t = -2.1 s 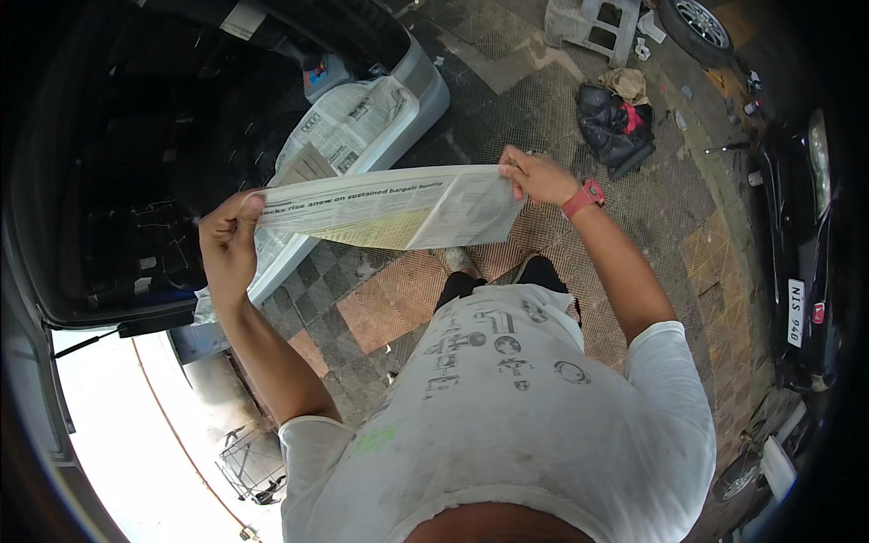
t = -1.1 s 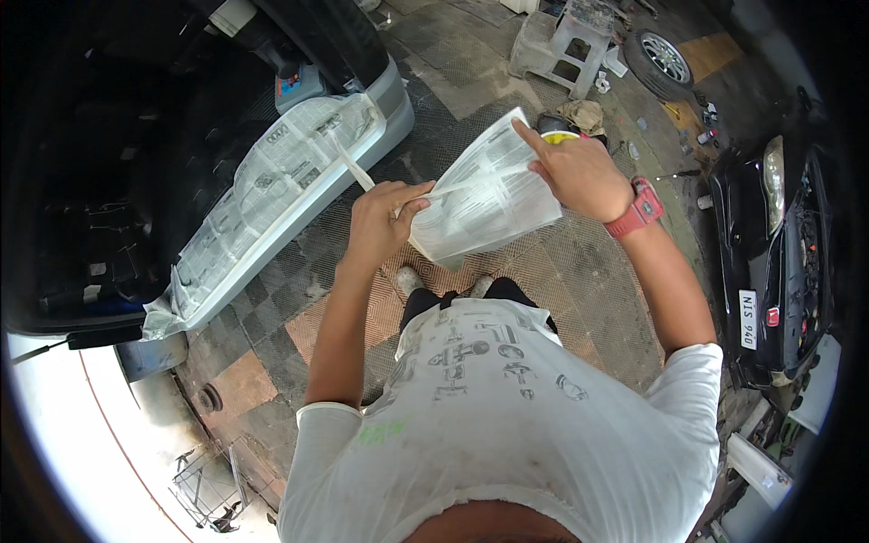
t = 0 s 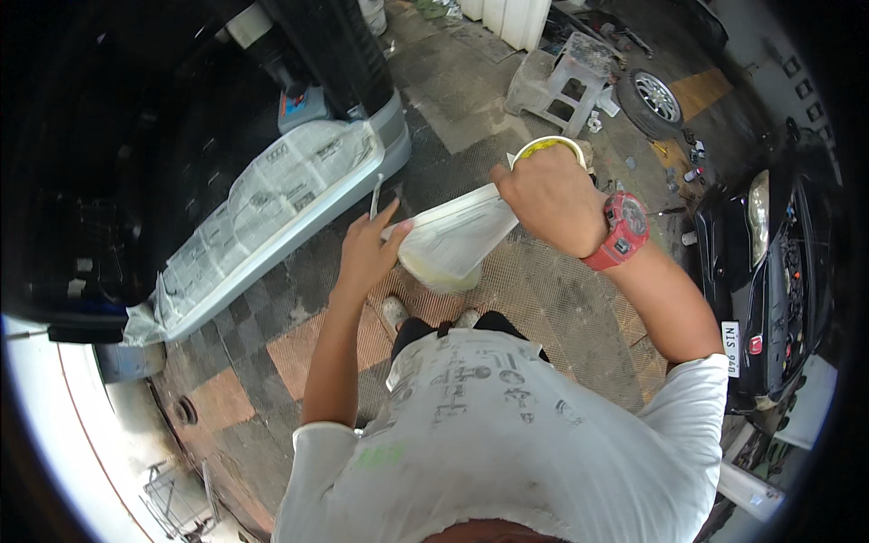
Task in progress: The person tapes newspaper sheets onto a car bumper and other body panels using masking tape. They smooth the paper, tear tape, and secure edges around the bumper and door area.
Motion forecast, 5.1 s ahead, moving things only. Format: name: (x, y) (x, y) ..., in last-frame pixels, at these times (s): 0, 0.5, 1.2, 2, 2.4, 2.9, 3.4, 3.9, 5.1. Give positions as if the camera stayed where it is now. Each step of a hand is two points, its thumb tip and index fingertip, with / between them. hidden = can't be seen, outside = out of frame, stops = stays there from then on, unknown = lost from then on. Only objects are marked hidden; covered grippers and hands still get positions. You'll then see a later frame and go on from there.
large newspaper sheet: (451, 242) (475, 258) (476, 276) (419, 133) (330, 119) (397, 20) (351, 88) (338, 106) (351, 104)
masking tape roll: (550, 152) (528, 155) (506, 219) (461, 135) (445, 108) (408, 127) (389, 176) (406, 178) (401, 173)
left hand: (412, 231)/(401, 207) (473, 224)/(464, 220) (462, 276)/(467, 253) (276, 187)/(269, 189) (144, 96)/(139, 102) outside (413, 54)/(413, 44) (366, 70)/(363, 64) (382, 52)/(376, 46)
right hand: (513, 194)/(513, 181) (515, 188)/(501, 172) (496, 267)/(489, 253) (461, 31)/(467, 23) (413, 121)/(415, 113) (387, 122)/(387, 119) (385, 163)/(377, 171) (401, 174)/(393, 177) (399, 167)/(392, 169)

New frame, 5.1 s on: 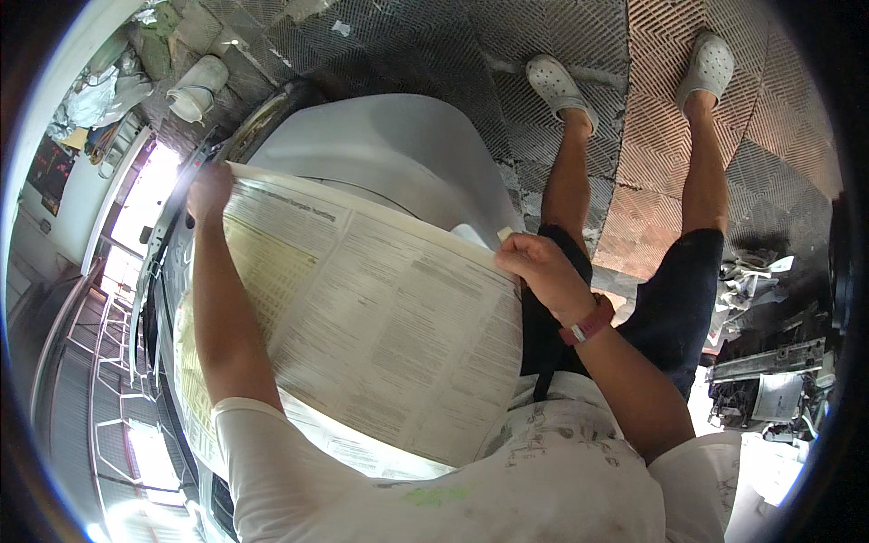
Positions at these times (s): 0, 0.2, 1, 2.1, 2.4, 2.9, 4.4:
large newspaper sheet: (353, 319) (373, 328) (374, 317) (371, 319) (372, 315) (372, 319) (361, 325)
masking tape roll: (508, 239) (518, 228) (508, 203) (508, 210) (508, 207) (513, 215) (515, 242)
left hand: (225, 165)/(219, 170) (239, 193)/(233, 190) (269, 187)/(263, 190) (272, 189)/(265, 189) (270, 185)/(263, 185) (280, 179)/(278, 185) (333, 215)/(335, 190)
right hand: (495, 256)/(495, 263) (520, 242)/(517, 256) (522, 215)/(525, 236) (516, 219)/(518, 239) (515, 215)/(517, 236) (513, 227)/(514, 243) (493, 262)/(496, 272)

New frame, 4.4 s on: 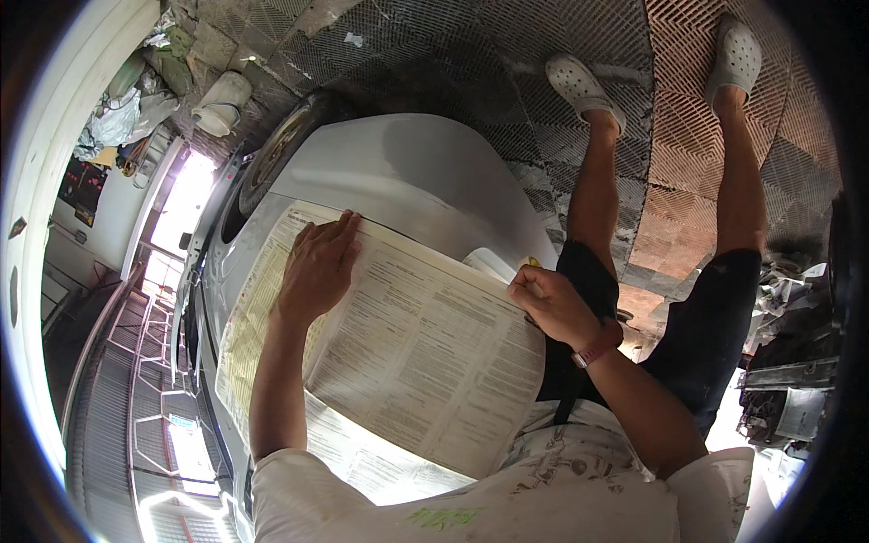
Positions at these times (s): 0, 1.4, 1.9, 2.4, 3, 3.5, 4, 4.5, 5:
large newspaper sheet: (380, 346) (385, 353) (390, 354) (384, 354) (381, 365) (381, 377) (382, 383) (339, 356) (347, 356)
masking tape roll: (532, 266) (525, 269) (539, 248) (516, 269) (512, 272) (518, 274) (517, 274) (510, 273) (499, 277)
left hand: (353, 242)/(355, 215) (369, 246)/(367, 217) (373, 248)/(369, 218) (385, 254)/(385, 221) (409, 275)/(405, 234) (417, 280)/(413, 238) (421, 287)/(422, 245) (441, 301)/(444, 264) (454, 309)/(457, 274)
right hand: (509, 286)/(513, 294) (497, 288)/(500, 295) (512, 276)/(514, 282) (487, 286)/(494, 295) (475, 286)/(482, 291) (483, 285)/(487, 289) (481, 283)/(487, 287) (475, 280)/(480, 284) (459, 276)/(464, 278)

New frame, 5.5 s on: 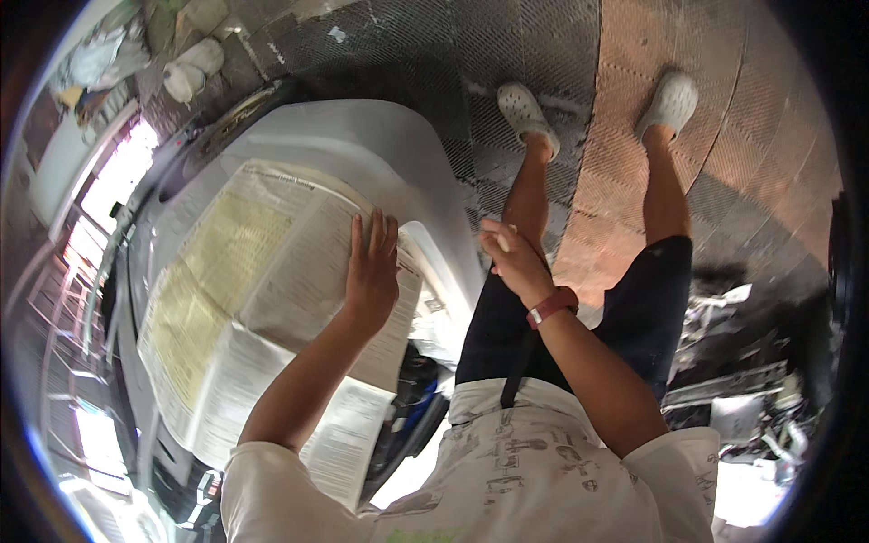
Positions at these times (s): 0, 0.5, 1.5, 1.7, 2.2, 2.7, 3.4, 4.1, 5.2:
large newspaper sheet: (278, 319) (295, 317) (366, 297) (368, 283) (333, 270) (366, 236) (342, 238) (350, 243) (362, 251)
masking tape roll: (504, 239) (715, 234) (489, 179) (422, 187) (400, 321) (368, 320) (346, 332) (345, 331) (347, 319)
left hand: (398, 268)/(391, 233) (470, 242)/(450, 222) (418, 228)/(417, 207) (411, 227)/(412, 209) (396, 240)/(394, 231) (444, 232)/(398, 221) (440, 232)/(393, 215) (434, 226)/(387, 217) (421, 234)/(381, 219)
right hand: (480, 234)/(484, 225) (703, 193)/(693, 180) (480, 201)/(471, 182) (435, 202)/(418, 195) (423, 292)/(421, 304) (388, 299)/(384, 296) (356, 295)/(360, 296) (358, 287)/(361, 289) (358, 285)/(363, 290)

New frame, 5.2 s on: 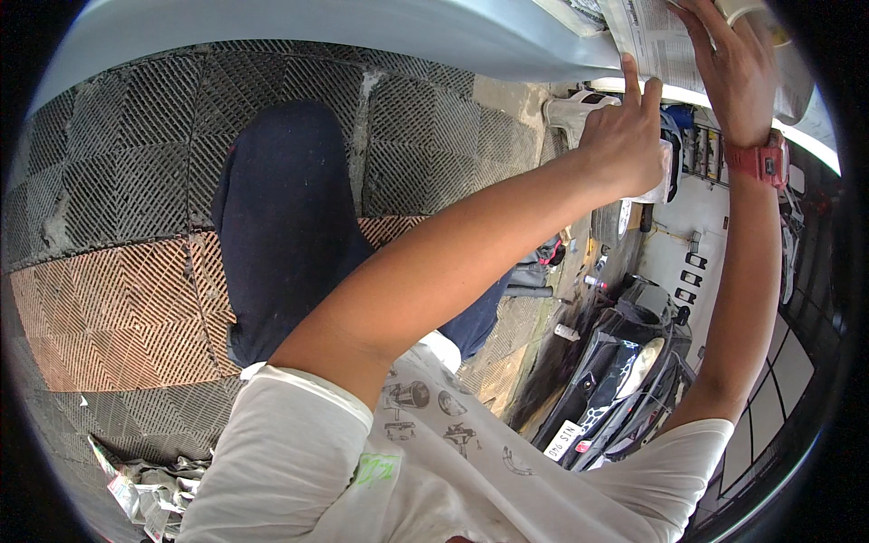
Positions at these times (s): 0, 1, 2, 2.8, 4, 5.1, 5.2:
large newspaper sheet: (665, 43) (655, 31) (671, 79) (671, 79) (671, 79) hidden hidden
masking tape roll: (751, 16) (735, 23) (654, 211) (493, 211) (481, 191) hidden hidden
left hand: (656, 157)/(643, 87) (655, 127)/(638, 66) (595, 49)/(606, 12) (510, 186)/(513, 157) (508, 146)/(507, 143) unknown
right hand: (698, 20)/(699, 12) (691, 49)/(686, 26) (580, 191)/(607, 172) (484, 224)/(509, 186) (470, 197)/(457, 196) (406, 279)/(400, 289) (406, 283)/(400, 292)

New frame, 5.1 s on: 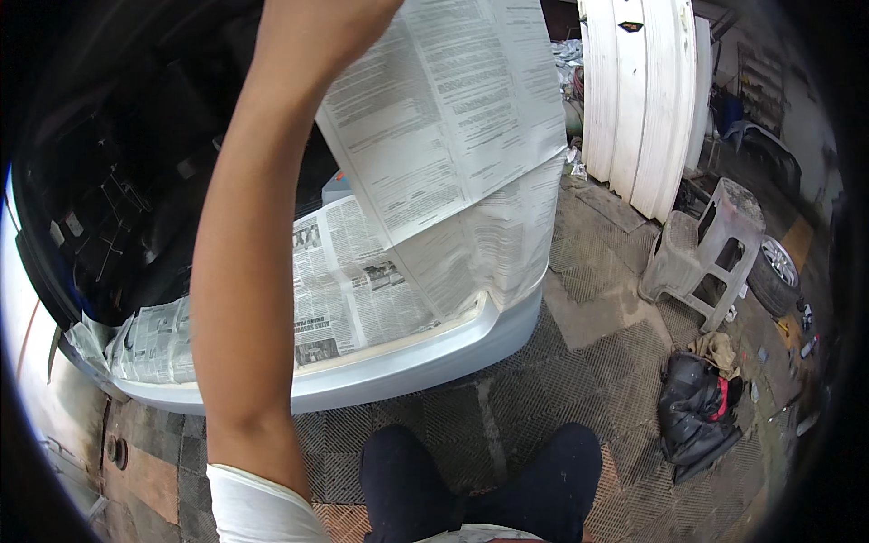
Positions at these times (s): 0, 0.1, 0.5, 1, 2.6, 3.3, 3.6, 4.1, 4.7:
large newspaper sheet: (455, 143) (459, 152) (455, 41) (455, 41) (402, 67) (398, 107) (394, 97) (431, 122) outside
masking tape roll: hidden hidden hidden (763, 180) outside outside outside hidden (764, 373)
short strip of masking tape: hidden hidden outside (752, 134) (448, 19) (480, 20) (488, 21) (504, 22) outside
left hand: outside outside outside (798, 170)/(735, 113) (492, 79)/(478, 40) (529, 45)/(490, 23) (538, 14)/(488, 22) (540, 29)/(514, 45) outside
right hand: (581, 513)/(579, 523) (579, 516)/(577, 526) (599, 510)/(597, 519) (756, 188)/(738, 200) (442, 3)/outside outside outside outside (744, 426)/(772, 317)

